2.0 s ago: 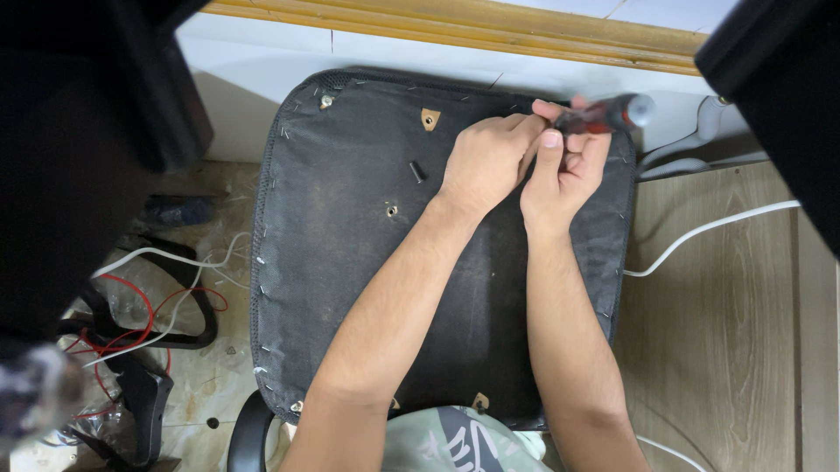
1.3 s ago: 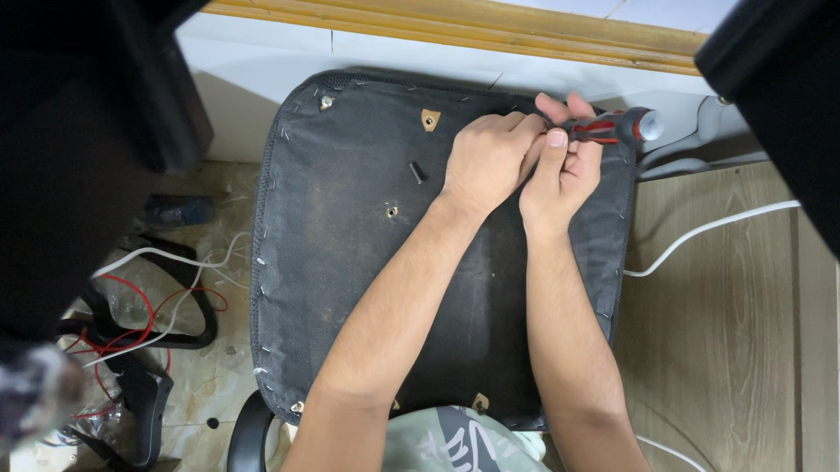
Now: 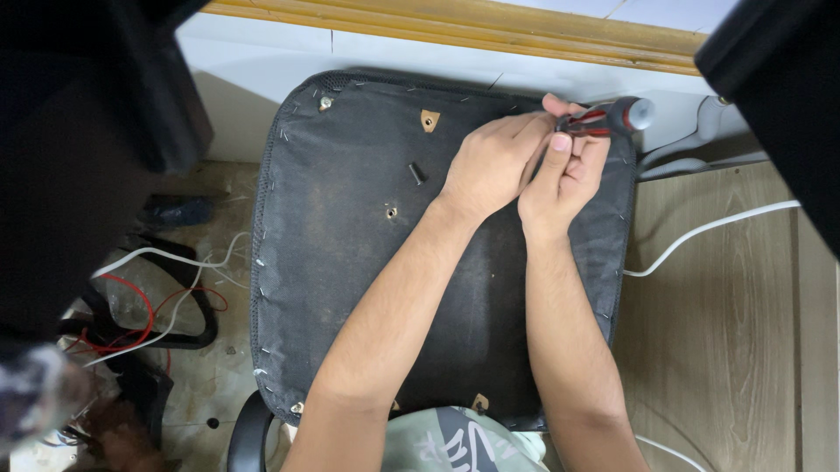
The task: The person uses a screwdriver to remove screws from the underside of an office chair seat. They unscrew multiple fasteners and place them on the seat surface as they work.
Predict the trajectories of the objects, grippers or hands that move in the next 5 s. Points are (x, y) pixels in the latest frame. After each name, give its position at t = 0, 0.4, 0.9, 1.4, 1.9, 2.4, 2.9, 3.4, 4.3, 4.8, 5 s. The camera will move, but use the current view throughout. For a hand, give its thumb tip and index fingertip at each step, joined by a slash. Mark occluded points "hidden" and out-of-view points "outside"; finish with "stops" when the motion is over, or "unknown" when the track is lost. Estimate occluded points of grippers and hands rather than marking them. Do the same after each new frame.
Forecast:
red and black screwdriver: (597, 121) (601, 132) (598, 128) (596, 138) (592, 124) (599, 117) (597, 124) (600, 127) (591, 120) (603, 124) (601, 130)
left hand: (551, 138)/(547, 129) (553, 134)/(537, 137) (546, 133)/(537, 137) (545, 134)/(533, 141) (553, 130)/(533, 136) (545, 134)/(537, 137) (548, 134)/(537, 140) (549, 137)/(548, 130) (535, 132)/(529, 134) (543, 135)/(543, 129) (544, 132)/(532, 137)
right hand: (560, 134)/(572, 111) (558, 134)/(582, 115) (556, 129)/(579, 109) (551, 130)/(572, 116) (559, 133)/(573, 118) (552, 138)/(585, 119) (561, 134)/(575, 109) (561, 132)/(576, 106) (554, 131)/(576, 127) (558, 134)/(595, 110) (556, 131)/(584, 118)

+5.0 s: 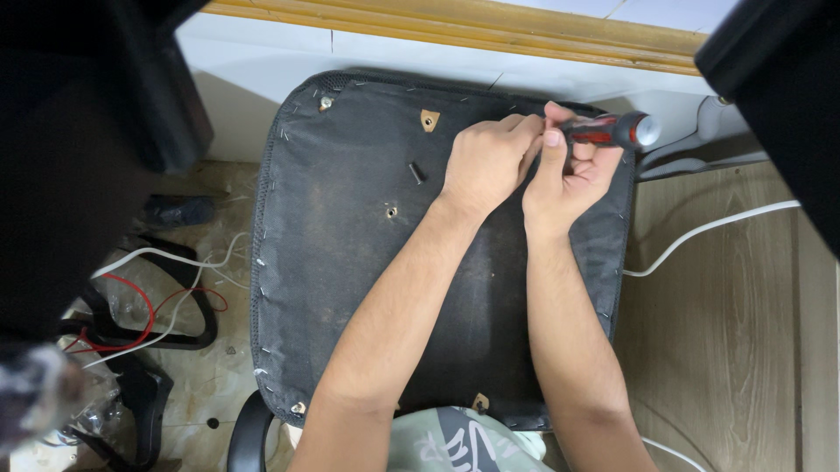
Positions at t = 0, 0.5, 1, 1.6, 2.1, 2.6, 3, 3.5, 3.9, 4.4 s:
red and black screwdriver: (600, 131) (597, 126) (606, 119) (603, 126) (601, 118) (625, 115) (627, 126) (653, 135) (669, 134) (670, 133)
left hand: (544, 133)/(531, 138) (538, 136)/(531, 137) (543, 134)/(541, 130) (543, 135)/(540, 132) (543, 133)/(540, 131) (516, 146)/(537, 108) (511, 150)/(520, 127) (524, 137)/(514, 117) (524, 136)/(518, 116) (529, 133)/(512, 109)
right hand: (555, 131)/(583, 119) (542, 134)/(591, 122) (559, 135)/(584, 111) (554, 135)/(584, 112) (557, 136)/(587, 120) (580, 129)/(600, 96) (583, 129)/(616, 107) (621, 135)/(647, 114) (644, 134)/(668, 116) (650, 134)/(665, 114)

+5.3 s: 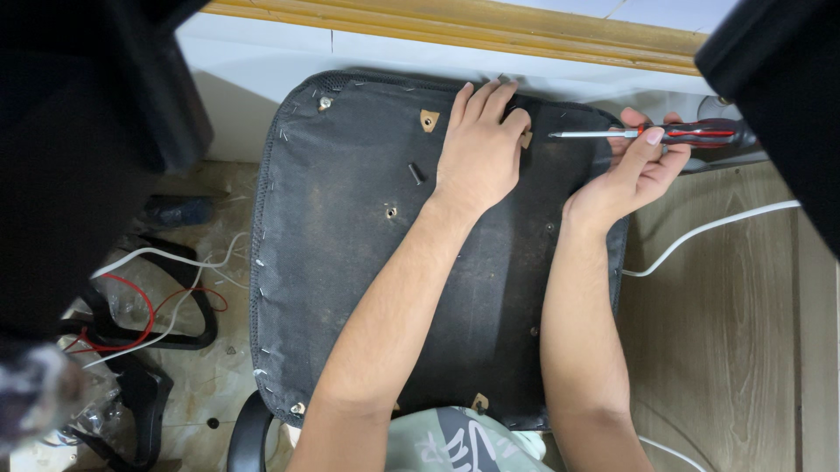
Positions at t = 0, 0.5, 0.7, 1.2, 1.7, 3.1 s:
red and black screwdriver: (669, 134) (664, 130) (658, 133) (642, 129) (597, 131) (601, 116)
right hand: (657, 135)/(670, 114) (655, 130)/(660, 114) (645, 127)/(652, 116) (602, 130)/(641, 108) (552, 136)/(605, 110) (553, 125)/(583, 115)

